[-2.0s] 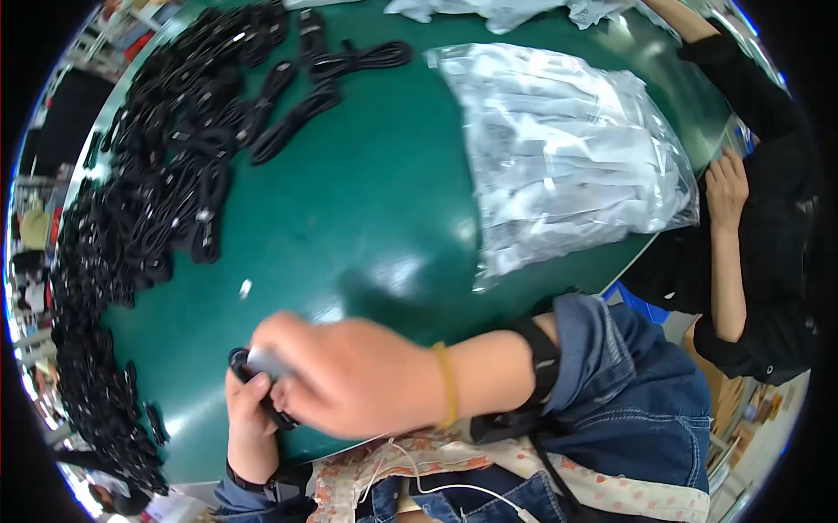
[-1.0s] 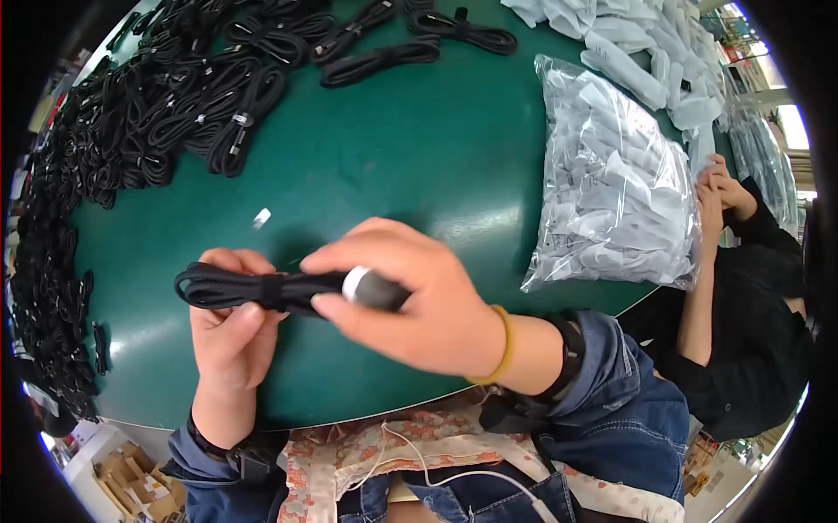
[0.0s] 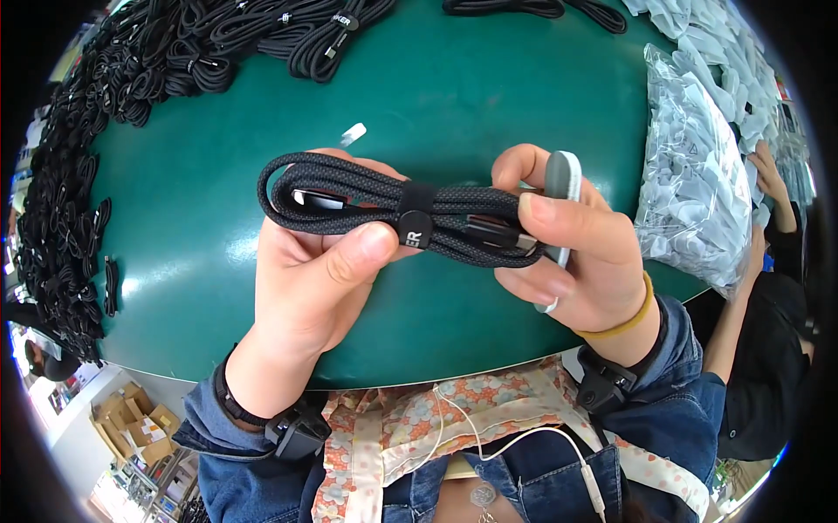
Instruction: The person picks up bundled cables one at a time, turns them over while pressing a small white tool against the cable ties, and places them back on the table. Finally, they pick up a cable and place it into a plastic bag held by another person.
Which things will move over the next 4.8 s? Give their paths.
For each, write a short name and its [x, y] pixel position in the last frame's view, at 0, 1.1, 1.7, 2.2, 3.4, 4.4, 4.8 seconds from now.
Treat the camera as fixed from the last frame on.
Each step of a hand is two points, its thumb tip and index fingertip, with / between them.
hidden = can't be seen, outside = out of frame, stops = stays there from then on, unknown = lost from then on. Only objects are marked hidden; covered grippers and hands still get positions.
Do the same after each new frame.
small white and grey tool: [560, 216] [624, 135] [456, 248] [447, 264] [618, 311] [619, 278] [637, 229]
bundled black cable: [406, 212] outside outside outside hidden hidden hidden
bundled black cable: hidden hidden hidden hidden [461, 218] [502, 241] [509, 252]
bundled black cable: hidden hidden hidden [302, 108] [216, 119] stops
bundled black cable: hidden hidden hidden [171, 136] [156, 159] stops
left hand: [383, 243]/[366, 170] [261, 200]/[300, 89] [366, 107]/[369, 78] [289, 130]/[256, 69] [427, 242]/[435, 125] [504, 287]/[491, 228] [524, 306]/[509, 226]
right hand: [526, 198]/[496, 177] [595, 95]/[573, 61] [485, 251]/[463, 191] [483, 257]/[459, 197] [535, 295]/[552, 218] [529, 285]/[543, 212] [551, 276]/[556, 227]

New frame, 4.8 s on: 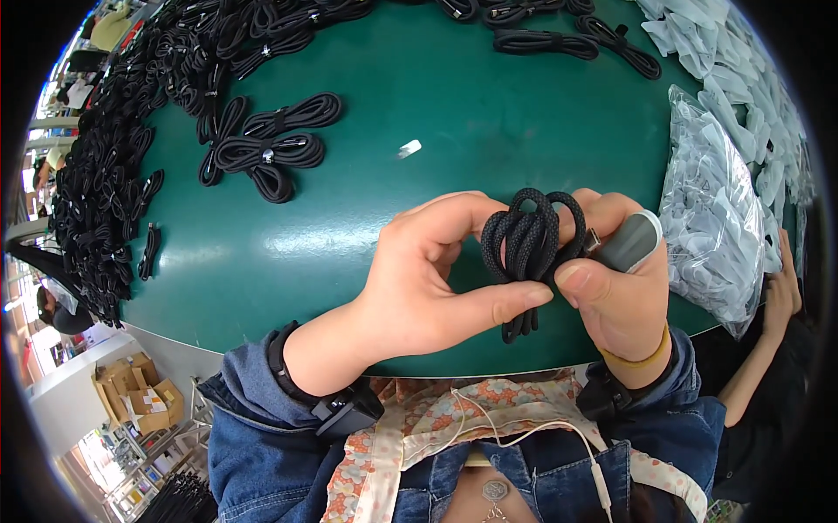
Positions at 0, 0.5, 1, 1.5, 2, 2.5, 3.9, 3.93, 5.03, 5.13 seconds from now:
small white and grey tool: [631, 243] [631, 238] [558, 303] [511, 106] [472, 224] [594, 194] [572, 189] [575, 191] [678, 162] [791, 214]
bundled black cable: [528, 255] [518, 249] [452, 208] outside hidden hidden hidden hidden hidden hidden
bundled black cable: [293, 116] [293, 116] [293, 116] [293, 116] [277, 118] [398, 91] [443, 246] [443, 246] [523, 133] [729, 67]
left hand: [537, 302]/[530, 236] [527, 300]/[521, 229] [456, 200]/[437, 138] [408, 135]/[419, 130] [280, 132]/[281, 112] [395, 121]/[367, 56] [479, 209]/[501, 212] [479, 207]/[499, 207] [388, 157]/[427, 146] [372, 190]/[412, 162]
right hand: [559, 276]/[566, 238] [580, 267]/[570, 223] [510, 290]/[521, 224] [511, 117]/[520, 71] [491, 232]/[487, 200] [552, 186]/[576, 109] [550, 230]/[548, 131] [554, 227]/[552, 130] [636, 161]/[616, 130] [764, 174]/[756, 131]

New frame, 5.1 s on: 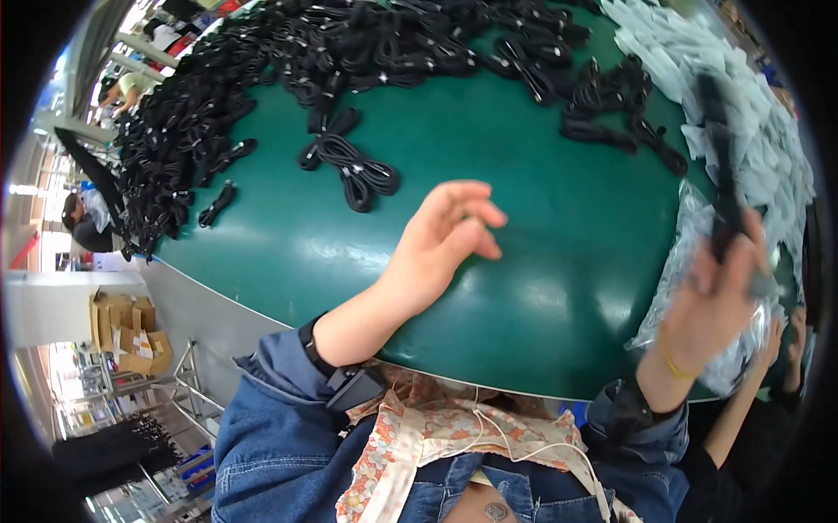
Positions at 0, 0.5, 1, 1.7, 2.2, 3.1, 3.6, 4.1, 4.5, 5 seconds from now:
small white and grey tool: [759, 281] [627, 188] [625, 236] [624, 239] [632, 242] [638, 276] [540, 383] [618, 292] [613, 284] [629, 220]
bundled black cable: [357, 165] [357, 165] [432, 139] [538, 237] [546, 242] [546, 271] [511, 248] [530, 276] [529, 292] [563, 162]
left hand: [468, 211]/[493, 202] [349, 192]/[353, 182] [447, 175]/[447, 135] [515, 246]/[537, 217] [522, 256]/[540, 231] [538, 263]/[548, 258] [512, 203]/[538, 204] [541, 268]/[562, 252] [542, 296]/[554, 285] [433, 208]/[451, 193]
right hand: [738, 250]/[740, 219] [620, 187]/[617, 166] [602, 224]/[593, 207] [591, 239]/[584, 223] [604, 246]/[595, 229] [584, 275]/[595, 249] [534, 349]/[527, 330] [579, 276]/[584, 235] [573, 285]/[564, 248] [606, 205]/[592, 201]

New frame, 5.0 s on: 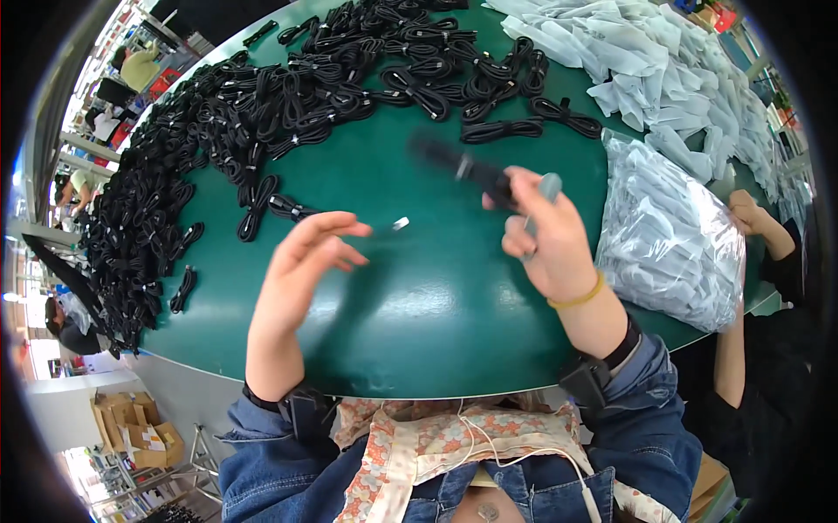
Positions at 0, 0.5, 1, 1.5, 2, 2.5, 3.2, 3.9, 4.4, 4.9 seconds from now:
small white and grey tool: [542, 203] [538, 220] [548, 255] [521, 268] [505, 274] [559, 259] [562, 260] [577, 198] [551, 228] [542, 214]
bundled black cable: [469, 170] [504, 112] [504, 112] [504, 112] [504, 112] [504, 112] [504, 112] hidden hidden hidden
bundled black cable: [296, 211] [312, 209] [449, 240] [448, 255] [443, 267] [466, 221] [474, 270] hidden hidden hidden
bunch of bundled black cables: hidden hidden hidden hidden hidden hidden hidden [289, 102] [289, 102] [315, 121]
left hand: [352, 250]/[366, 233] [302, 215]/[317, 192] [454, 272]/[452, 201] [427, 247]/[436, 206] [428, 239]/[454, 243] [417, 225]/[430, 209] [339, 206]/[359, 182] [257, 140]/[256, 135] [270, 34]/[259, 31] [294, 94]/[287, 86]
right hand: [512, 197]/[501, 198] [520, 197]/[505, 197] [497, 265]/[492, 225] [485, 297]/[487, 283] [465, 301]/[463, 272] [502, 264]/[508, 237] [517, 271]/[508, 251] [567, 168]/[552, 154] [520, 229]/[512, 212] [519, 213]/[512, 203]

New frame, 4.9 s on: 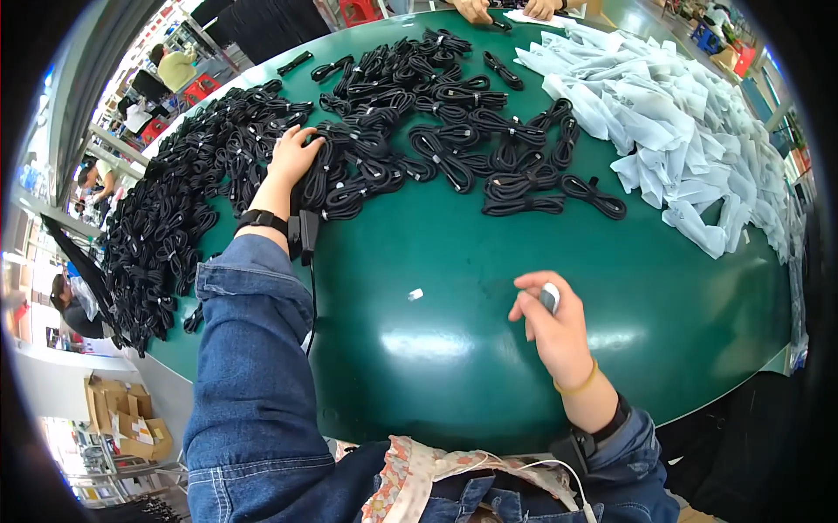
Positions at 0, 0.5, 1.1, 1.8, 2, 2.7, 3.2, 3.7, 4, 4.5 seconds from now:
small white and grey tool: [547, 298] [570, 256] [562, 253] [540, 270] [558, 282] [562, 311] [553, 351] [554, 359] [534, 353] [499, 334]
bunch of bundled black cables: [338, 170] [365, 252] [346, 266] [331, 262] stops
bundled black cable: hidden hidden hidden [334, 355] [480, 346] [486, 331] [485, 372] [505, 366] [497, 384] [470, 426]
left hand: [320, 136]/[314, 125] [340, 216]/[334, 191] [338, 342]/[330, 325] [301, 377]/[291, 357] [435, 371]/[430, 341] [461, 352]/[459, 325] [496, 365]/[488, 360] [487, 363]/[478, 355] [475, 366]/[474, 361] [459, 402]/[462, 402]
right hand: [525, 295]/[521, 284] [546, 256]/[539, 255] [546, 257]/[541, 255] [526, 273]/[523, 272] [530, 285]/[512, 278] [540, 311]/[523, 297] [525, 332]/[516, 335] [524, 344]/[519, 346] [544, 336]/[511, 330] [508, 327]/[487, 306]

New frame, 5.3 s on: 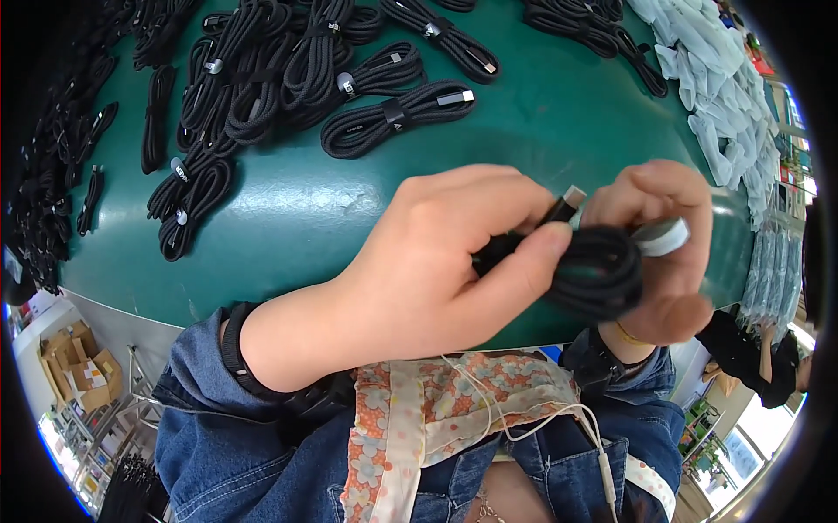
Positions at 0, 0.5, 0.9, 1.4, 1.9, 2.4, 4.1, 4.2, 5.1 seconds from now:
small white and grey tool: [659, 238] [700, 275] [664, 312] [719, 264] [687, 153] [614, 187] [697, 247] [695, 247] [635, 154]
bundled black cable: [570, 265] [584, 142] [546, 195] [601, 232] hidden hidden hidden hidden hidden
bundled black cable: [397, 118] [397, 118] [397, 118] [406, 113] [413, 109] [500, 183] [552, 233] [550, 234] [656, 73]
left hand: [538, 247]/[536, 239] [509, 152]/[471, 73] [558, 278]/[576, 128] [499, 143]/[445, 6] [390, 133]/[393, 84] [459, 200]/[476, 164] [529, 291]/[535, 150] [529, 293]/[534, 148] [398, 140]/[405, 67]
right hand: [662, 267]/[638, 172] [646, 224]/[677, 186] [613, 256]/[669, 253] [649, 262]/[673, 216] [656, 128]/[655, 103] [577, 181]/[580, 135] [627, 319]/[650, 186] [627, 316]/[649, 185] [590, 143]/[585, 118]

